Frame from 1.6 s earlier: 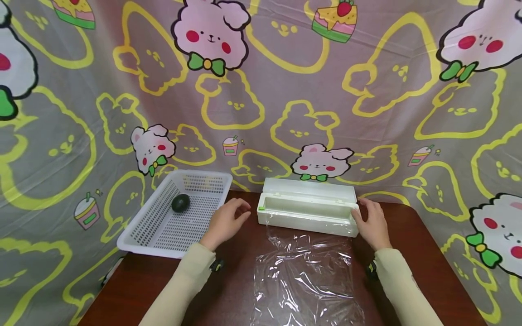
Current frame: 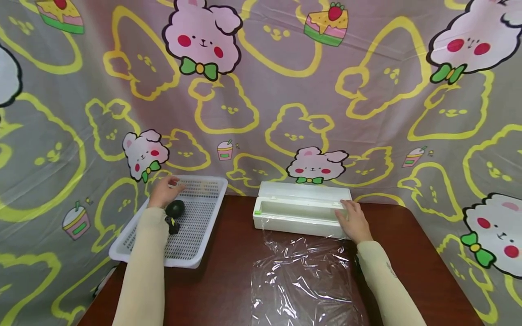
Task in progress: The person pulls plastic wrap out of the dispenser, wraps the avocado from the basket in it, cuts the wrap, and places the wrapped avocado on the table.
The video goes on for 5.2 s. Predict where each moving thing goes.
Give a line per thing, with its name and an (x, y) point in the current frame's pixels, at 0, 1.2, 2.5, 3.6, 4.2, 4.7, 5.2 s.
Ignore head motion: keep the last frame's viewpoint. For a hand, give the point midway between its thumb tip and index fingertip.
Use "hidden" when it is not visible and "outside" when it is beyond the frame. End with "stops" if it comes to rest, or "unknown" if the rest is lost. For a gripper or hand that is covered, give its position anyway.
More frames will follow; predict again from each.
dark green avocado: (175, 209) (184, 208) (194, 196) (232, 186) (270, 210) (291, 237) (303, 270)
left hand: (180, 183) (183, 206) (197, 192) (237, 186) (276, 211) (297, 240) (308, 275)

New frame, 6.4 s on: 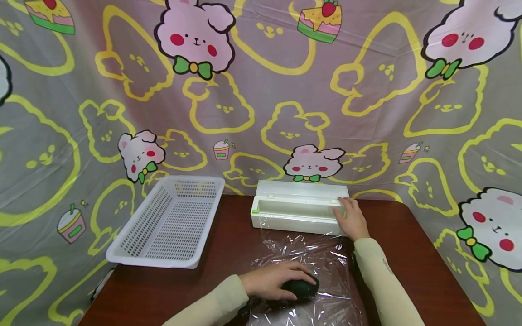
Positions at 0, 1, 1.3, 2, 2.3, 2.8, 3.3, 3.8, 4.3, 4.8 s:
dark green avocado: (300, 287) (301, 290) (302, 291) (302, 287) (303, 273) (305, 260) stops
left hand: (307, 291) (306, 294) (306, 293) (304, 293) (295, 285) (271, 302) (261, 323) outside outside (255, 324)

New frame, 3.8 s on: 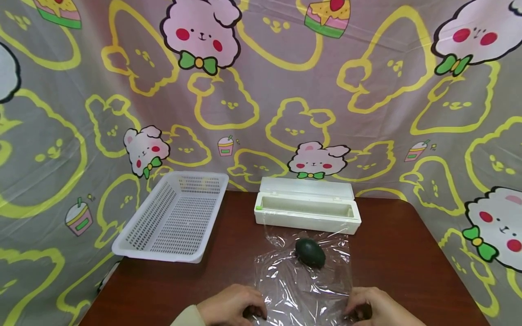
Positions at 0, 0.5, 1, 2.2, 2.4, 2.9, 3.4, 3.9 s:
clear plastic wrap sheet: (304, 279) (304, 279) (303, 278) (305, 260) (305, 257) (306, 252) stops
left hand: (259, 323) (259, 321) (258, 318) (259, 269) (261, 258) (266, 240) (266, 231) (264, 232)
right hand: (347, 323) outside (349, 324) (350, 287) (349, 273) (346, 249) (341, 241) (337, 241)

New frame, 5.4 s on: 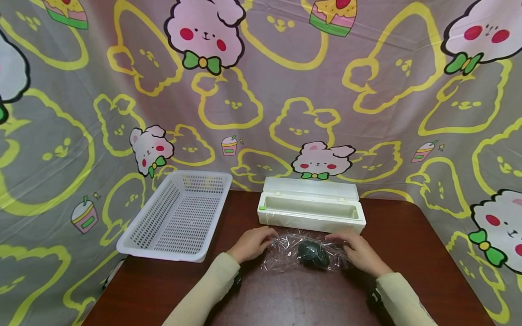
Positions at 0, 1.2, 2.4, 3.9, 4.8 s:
left hand: (275, 241) (293, 251) (307, 258) (308, 257) (309, 254)
right hand: (333, 242) (309, 258) (311, 260) (313, 259) (312, 254)

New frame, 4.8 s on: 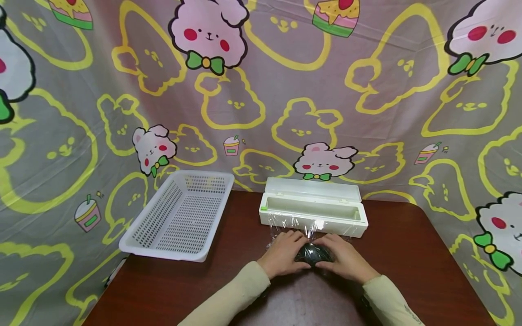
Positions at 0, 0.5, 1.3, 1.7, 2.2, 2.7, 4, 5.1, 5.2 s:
dark green avocado: (313, 254) (312, 253) (312, 246) (312, 243) (312, 241) stops
clear plastic wrap sheet: (311, 245) (310, 245) (311, 242) (311, 239) (311, 237) (310, 237) (310, 236) (296, 239) (296, 238)
left hand: (311, 255) (309, 252) (307, 246) (307, 245) (308, 242) (307, 240) (307, 237) (263, 205) (262, 206)
right hand: (314, 255) (315, 253) (313, 249) (313, 245) (314, 243) (314, 242) (309, 239) stops

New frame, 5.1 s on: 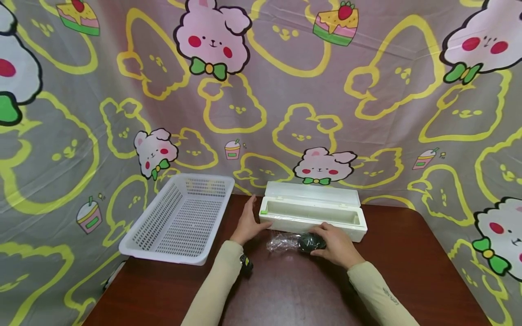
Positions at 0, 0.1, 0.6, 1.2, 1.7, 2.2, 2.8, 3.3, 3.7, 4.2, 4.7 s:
dark green avocado: (311, 243) (311, 242) (310, 242) (310, 245) (311, 246) (312, 248) (312, 251) (306, 253) stops
right hand: (310, 244) (310, 244) (309, 244) (309, 247) (309, 247) (309, 250) (310, 249) (298, 235) (280, 221) (268, 220) (269, 221)

